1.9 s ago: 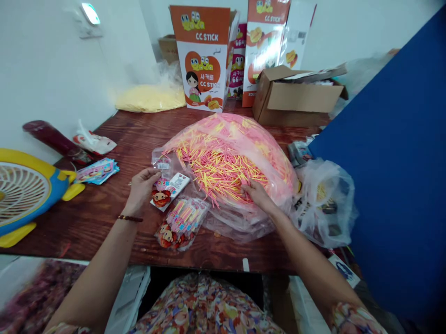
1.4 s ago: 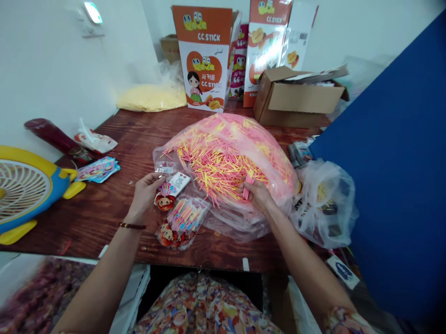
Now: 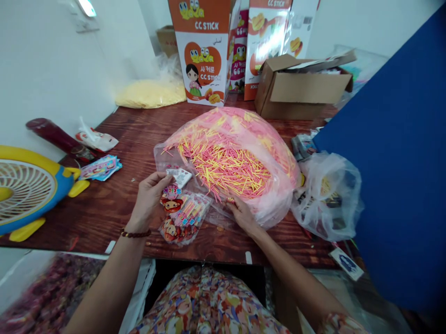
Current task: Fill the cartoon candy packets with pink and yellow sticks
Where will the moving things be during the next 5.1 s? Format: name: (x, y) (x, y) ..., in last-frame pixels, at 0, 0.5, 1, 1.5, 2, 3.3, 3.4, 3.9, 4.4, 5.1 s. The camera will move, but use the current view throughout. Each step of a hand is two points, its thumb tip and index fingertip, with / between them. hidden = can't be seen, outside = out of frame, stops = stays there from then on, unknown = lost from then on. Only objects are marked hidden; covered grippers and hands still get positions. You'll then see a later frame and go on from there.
cartoon candy packet: (171, 192) (188, 206) (202, 216) (205, 223) (213, 218) (193, 197) (183, 206) (184, 215) hidden hidden
bunch of pink and yellow sticks: (230, 199) (231, 199) (239, 187) (227, 190) (237, 184) (197, 191) (190, 195) hidden hidden hidden
left hand: (173, 178)/(170, 178) (195, 190)/(192, 191) (212, 198)/(209, 201) (218, 203)/(217, 210) (220, 201)/(220, 209) (196, 183)/(198, 181) (188, 185)/(191, 184) (179, 202)/(181, 198) (176, 181)/(173, 178) (178, 178)/(173, 174)
right hand: (228, 202)/(224, 201) (227, 203)/(223, 200) (233, 188)/(231, 190) (227, 191)/(226, 194) (238, 175)/(236, 174) (211, 184)/(212, 188) (203, 186)/(205, 190) (197, 203)/(200, 207) (248, 190)/(248, 192) (244, 190)/(243, 190)

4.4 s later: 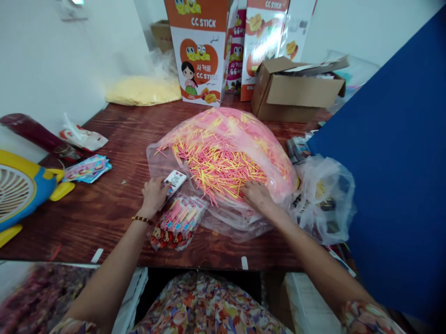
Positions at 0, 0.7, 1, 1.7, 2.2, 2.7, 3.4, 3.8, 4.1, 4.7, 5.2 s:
cartoon candy packet: hidden hidden (171, 185) (165, 190) (166, 190) (180, 209) (168, 207) (158, 199) (153, 198) (197, 230) (210, 224)
bunch of pink and yellow sticks: hidden hidden hidden (250, 184) (231, 204) (237, 198) (245, 193) (231, 203) (232, 203) (219, 196) (240, 184)
left hand: (169, 184)/(167, 180) (172, 180)/(167, 176) (169, 179)/(166, 178) (163, 176)/(163, 176) (166, 175)/(164, 174) (183, 189)/(180, 190) (175, 186)/(174, 188) (160, 183)/(163, 182) (162, 180)/(164, 179) (211, 207)/(207, 215) (217, 206)/(214, 215)
right hand: (244, 193)/(244, 194) (240, 193)/(239, 193) (244, 187)/(244, 191) (245, 180)/(249, 184) (229, 206)/(229, 206) (231, 200)/(232, 204) (249, 200)/(243, 200) (229, 206)/(227, 206) (229, 205)/(227, 205) (218, 201)/(218, 204) (243, 175)/(240, 176)

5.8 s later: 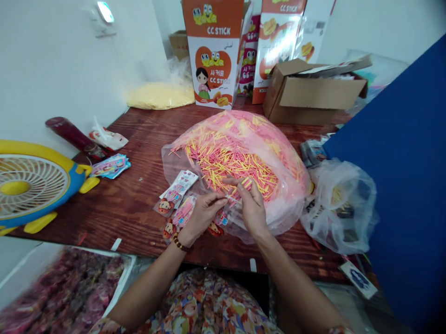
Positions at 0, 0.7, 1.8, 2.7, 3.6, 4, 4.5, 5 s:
cartoon candy packet: (222, 216) (223, 197) (185, 216) hidden hidden hidden hidden hidden
cartoon candy packet: (170, 199) (170, 199) (170, 199) (178, 187) (177, 188) (183, 196) (194, 211) (201, 216)
bunch of pink and yellow sticks: (240, 188) (225, 194) hidden hidden hidden hidden hidden hidden
left hand: (228, 201)/(228, 203) (226, 188)/(228, 187) (183, 211)/(182, 204) (178, 182)/(174, 179) (179, 172)/(178, 171) (187, 176)/(184, 176) (198, 188)/(194, 188) (205, 190)/(202, 193)
right hand: (238, 184)/(232, 184) (238, 190)/(238, 193) (223, 202)/(221, 207) (258, 196)/(257, 199) (251, 196)/(253, 195) (251, 196)/(252, 195) (255, 194)/(254, 195) (257, 184)/(258, 188)

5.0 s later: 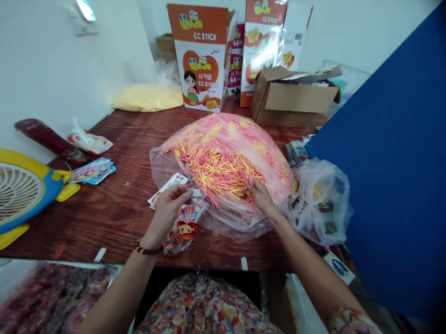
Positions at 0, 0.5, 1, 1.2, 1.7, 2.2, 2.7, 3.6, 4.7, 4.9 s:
cartoon candy packet: (188, 217) (192, 217) (190, 220) (189, 222) (189, 228) (203, 232) (200, 237) (210, 227) (217, 221) (220, 215)
bunch of pink and yellow sticks: (249, 186) (236, 197) (230, 207) (226, 209) (226, 212) (228, 198) (222, 200) (232, 193) (233, 194) (229, 195)
left hand: (195, 192)/(191, 195) (198, 194)/(195, 195) (196, 198)/(193, 200) (195, 200)/(192, 202) (198, 204)/(195, 206) (218, 210)/(214, 214) (218, 212)/(215, 219) (218, 207)/(213, 217) (222, 204)/(222, 211) (224, 200)/(223, 205)
right hand: (246, 184)/(247, 188) (232, 200)/(230, 200) (226, 210)/(225, 211) (225, 212)/(224, 213) (225, 212)/(224, 213) (226, 203)/(224, 202) (223, 207)/(214, 198) (232, 187)/(229, 189) (229, 193)/(224, 190) (234, 187)/(229, 177)

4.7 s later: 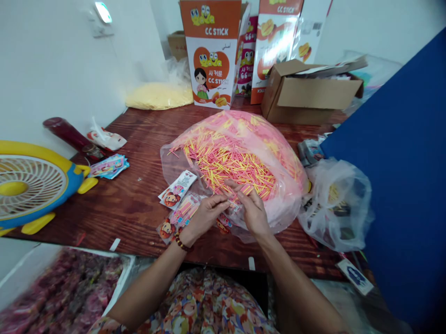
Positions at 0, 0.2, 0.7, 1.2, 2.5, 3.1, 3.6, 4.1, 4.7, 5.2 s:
cartoon candy packet: (226, 219) (229, 213) (230, 200) (228, 194) (186, 218) (187, 216) hidden hidden hidden hidden
stack of filled candy packets: (178, 218) (178, 218) (178, 218) (178, 218) (178, 218) (186, 222) (189, 218) (184, 217) (170, 218) (155, 224)
bunch of pink and yellow sticks: (242, 193) (239, 194) (233, 195) (229, 191) hidden hidden hidden hidden hidden hidden
left hand: (231, 202)/(230, 209) (232, 199)/(232, 203) (231, 189)/(235, 187) (226, 184)/(231, 183) (190, 222)/(190, 222) (184, 217)/(183, 204) (187, 216)/(184, 202) (185, 220)/(181, 202) (175, 223)/(174, 203) (159, 238)/(158, 213)
right hand: (238, 191)/(234, 189) (244, 186)/(238, 176) (244, 192)/(242, 190) (241, 184)/(242, 188) (193, 212)/(196, 218) (200, 213)/(200, 214) (201, 214)/(206, 210) (194, 217)/(200, 209) (171, 234)/(180, 207) (162, 236)/(169, 224)

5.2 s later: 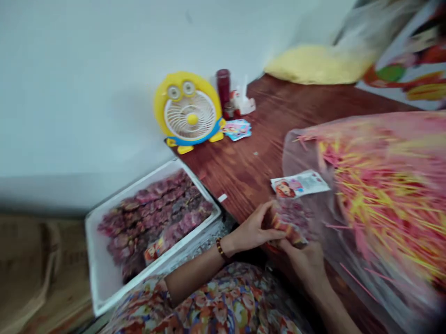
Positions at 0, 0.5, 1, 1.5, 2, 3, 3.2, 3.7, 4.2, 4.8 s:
stack of filled candy packets: (293, 223) (182, 224) (123, 255) (136, 257) (148, 250) (148, 253) (148, 253) hidden hidden hidden
left hand: (287, 238)/(281, 205) (193, 231)/(200, 211) (132, 259)/(143, 242) (145, 259)/(156, 246) (148, 257)/(155, 242) (150, 240)/(157, 241) (151, 234)/(155, 236) (199, 201)/(198, 194) (305, 179)/(295, 175) (299, 169)/(294, 171)
right hand: (274, 230)/(280, 221) (189, 233)/(197, 210) (144, 251)/(148, 239) (157, 251)/(160, 247) (175, 241)/(172, 244) (202, 237)/(198, 239) (208, 238)/(203, 240) (221, 252)/(214, 248) (261, 286)/(250, 276) (267, 284)/(256, 272)

